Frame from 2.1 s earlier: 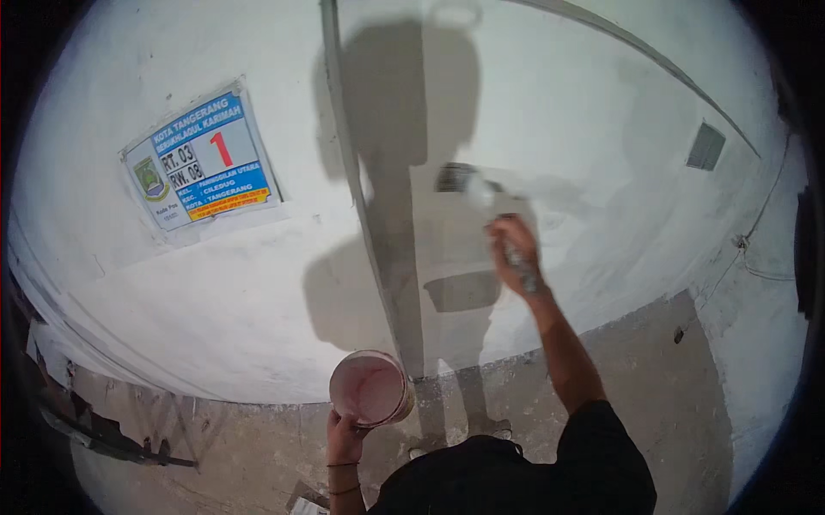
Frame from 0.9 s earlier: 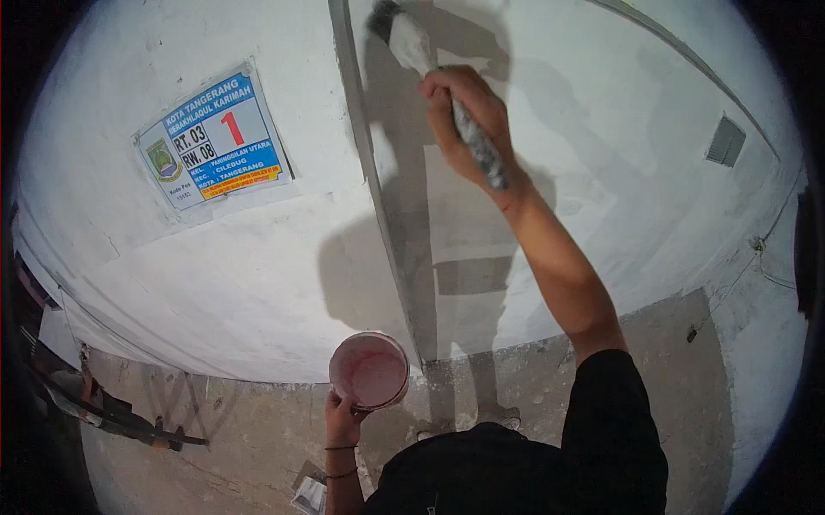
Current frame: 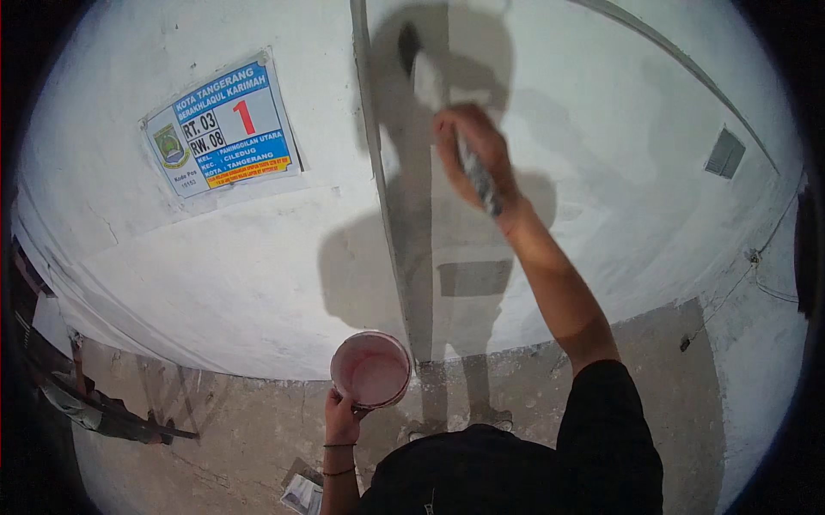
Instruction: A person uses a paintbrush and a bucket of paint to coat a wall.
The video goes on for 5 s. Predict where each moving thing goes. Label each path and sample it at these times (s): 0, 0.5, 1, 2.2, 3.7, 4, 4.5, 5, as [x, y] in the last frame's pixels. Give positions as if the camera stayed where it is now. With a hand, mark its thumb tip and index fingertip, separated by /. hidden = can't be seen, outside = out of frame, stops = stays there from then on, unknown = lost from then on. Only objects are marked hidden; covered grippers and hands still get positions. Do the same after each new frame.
paintbrush with paint-stained handle: [445, 113] [592, 196] [517, 198] [597, 379] [536, 351] [532, 345] [527, 340] [618, 171]
small pink paint bucket with colorful label: [371, 370] [359, 378] [398, 372] [568, 361] [503, 346] [491, 342] [472, 338] [447, 347]
left hand: [353, 396]/[351, 384] [345, 401]/[341, 393] [379, 394]/[373, 389] [564, 398]/[557, 391] [491, 369]/[479, 369] [475, 364]/[462, 367] [459, 361]/[445, 366] [428, 368]/[420, 370]
right hand: [443, 133]/[440, 130] [598, 211]/[596, 207] [507, 219]/[504, 211] [602, 383]/[594, 379] [549, 348]/[539, 348] [543, 348]/[535, 347] [537, 341]/[528, 341] [626, 181]/[620, 175]

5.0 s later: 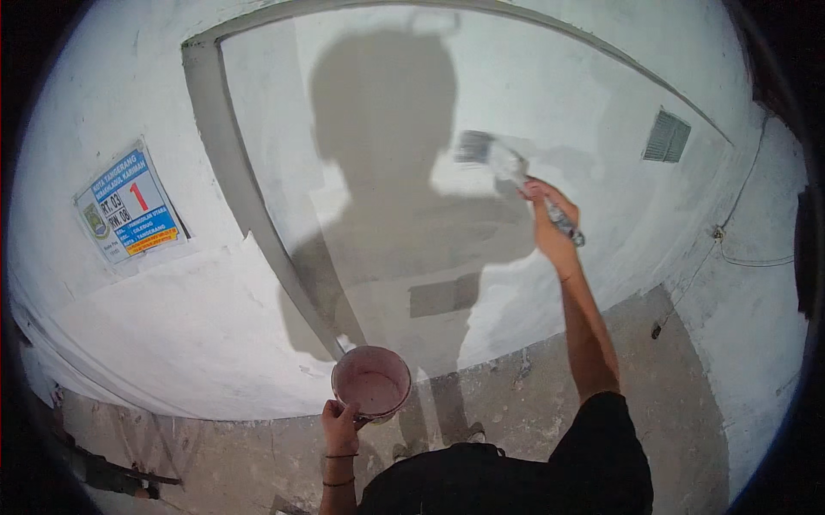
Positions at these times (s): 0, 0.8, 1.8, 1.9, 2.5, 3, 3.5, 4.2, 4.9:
paintbrush with paint-stained handle: [523, 182] [348, 269] [439, 165] [352, 184] [555, 142] [454, 136] [505, 99] [376, 95] [637, 95]
small pink paint bucket with colorful label: [371, 382] [355, 392] [341, 392] [345, 391] [325, 404] [334, 390] [325, 404] [344, 385] [310, 389]
left hand: [355, 404]/[347, 407] [340, 415]/[331, 417] [327, 417]/[318, 419] [330, 416]/[321, 418] [317, 429]/[307, 431] [321, 417]/[312, 416] [315, 430]/[306, 428] [325, 404]/[319, 410] [299, 411]/[294, 414]
right hand: [534, 192]/[527, 186] [350, 274]/[343, 264] [434, 178]/[428, 163] [348, 202]/[341, 190] [560, 150]/[555, 143] [444, 164]/[444, 134] [519, 106]/[510, 98] [365, 118]/[356, 101] [637, 94]/[635, 88]

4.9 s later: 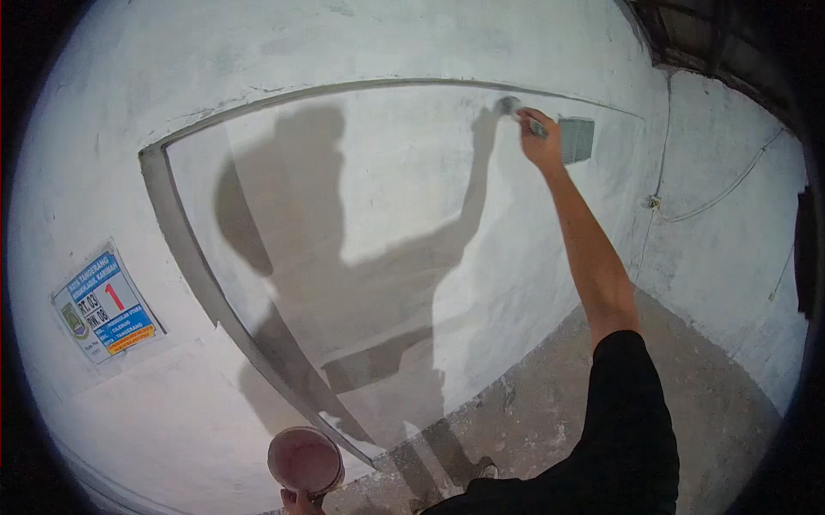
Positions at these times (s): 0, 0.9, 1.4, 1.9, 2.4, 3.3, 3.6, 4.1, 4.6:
paintbrush with paint-stained handle: [522, 116] [497, 117] [302, 141] [392, 154] [459, 223] [529, 236] [482, 254] [466, 262] [399, 327]
small pink paint bucket with colorful label: [305, 462] [291, 488] [301, 475] [328, 469] [355, 467] [466, 393] [445, 420] [400, 429] [343, 473]
left hand: [302, 485]/[298, 490] [298, 513]/[286, 509] [307, 504]/[297, 503] [329, 496]/[320, 493] [357, 489]/[350, 491] [471, 419]/[459, 418] [449, 444]/[437, 442] [398, 458]/[387, 452] [344, 499]/[332, 491]
right hand: [521, 115]/[519, 111] [502, 119]/[497, 112] [292, 149]/[285, 136] [405, 157]/[399, 150] [462, 244]/[457, 229] [533, 239]/[523, 237] [483, 263]/[476, 263] [474, 281]/[469, 278] [402, 344]/[397, 340]

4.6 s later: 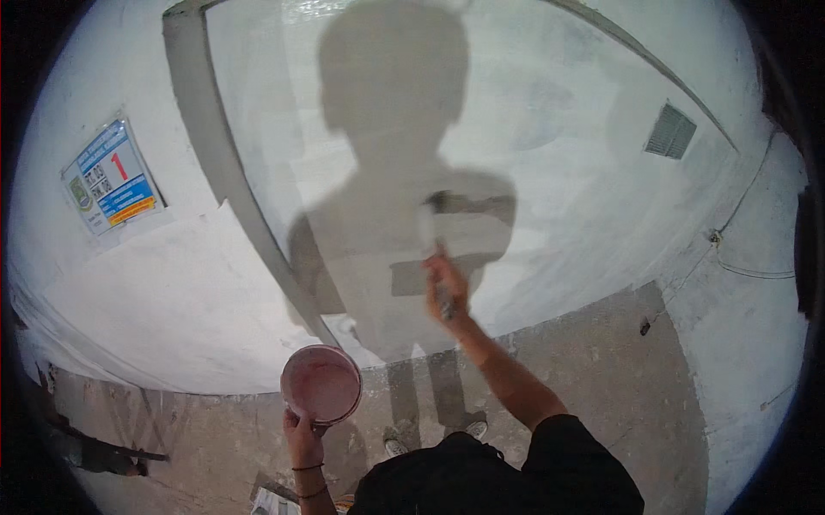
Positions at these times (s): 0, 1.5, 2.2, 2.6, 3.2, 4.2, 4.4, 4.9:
paintbrush with paint-stained handle: [434, 252] [555, 368] [580, 360] [572, 359] [545, 363] [575, 338] [597, 325] [604, 320]
small pink paint bucket with colorful label: [321, 385] [511, 342] [546, 336] [548, 336] [513, 357] [533, 336] [556, 318] [570, 312]
left hand: [311, 413]/[303, 401] [502, 375]/[494, 372] [540, 368]/[534, 364] [542, 370]/[535, 364] [501, 383]/[491, 384] [529, 361]/[519, 365] [551, 341]/[542, 346] [567, 334]/[560, 337]
right hand: [431, 273]/[428, 266] [564, 369]/[555, 367] [584, 370]/[580, 361] [577, 363]/[571, 356] [556, 364]/[547, 360] [592, 343]/[584, 341] [611, 330]/[603, 329] [614, 323]/[608, 322]

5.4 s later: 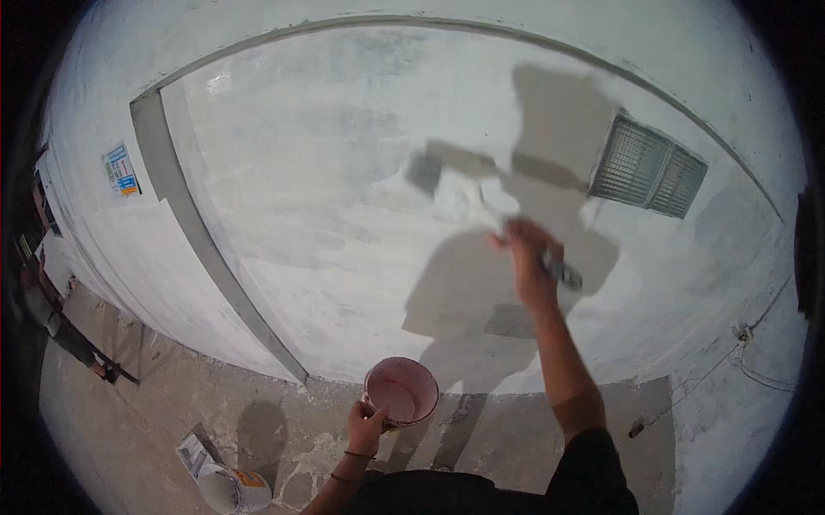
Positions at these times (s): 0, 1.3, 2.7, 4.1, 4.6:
paintbrush with paint-stained handle: [492, 218] [265, 174] [515, 217] [556, 262] [320, 260]
small pink paint bucket with colorful label: [401, 393] [316, 396] [302, 393] [279, 405] [293, 395]
left hand: [386, 411]/[375, 410] [300, 414]/[289, 413] [288, 412]/[277, 411] [269, 423]/[262, 421] [276, 417]/[273, 407]
right hand: [510, 233]/[501, 238] [266, 190]/[264, 181] [512, 237]/[511, 228] [551, 272]/[551, 264] [319, 285]/[315, 277]

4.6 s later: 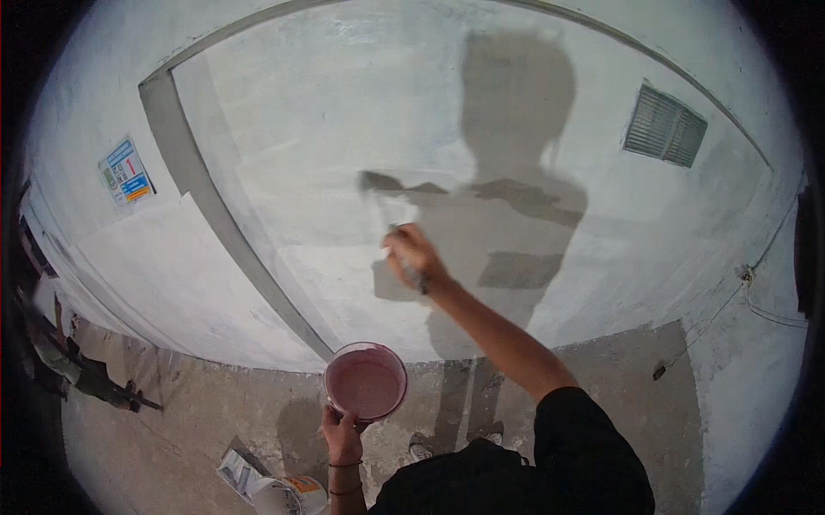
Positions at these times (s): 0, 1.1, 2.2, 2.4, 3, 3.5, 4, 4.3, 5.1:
paintbrush with paint-stained handle: [391, 229] [426, 257] [477, 248] [581, 239] [578, 206] [686, 216] [575, 201] [625, 179] [571, 58]
small pink paint bucket with colorful label: [366, 382] [331, 399] [354, 391] [381, 372] [507, 342] [507, 341] [496, 328] [450, 338] [400, 358]
left hand: [352, 411]/[346, 402] [328, 426]/[317, 419] [346, 417]/[334, 404] [370, 399]/[359, 388] [495, 369]/[485, 361] [500, 365]/[488, 363] [481, 356]/[473, 351] [439, 366]/[429, 362] [386, 383]/[378, 380]
right hand: [392, 255]/[389, 248] [431, 278]/[429, 272] [480, 269]/[478, 262] [575, 256]/[575, 250] [572, 228]/[576, 218] [683, 219]/[682, 216] [577, 226]/[577, 220] [623, 195]/[623, 188] [573, 70]/[571, 66]

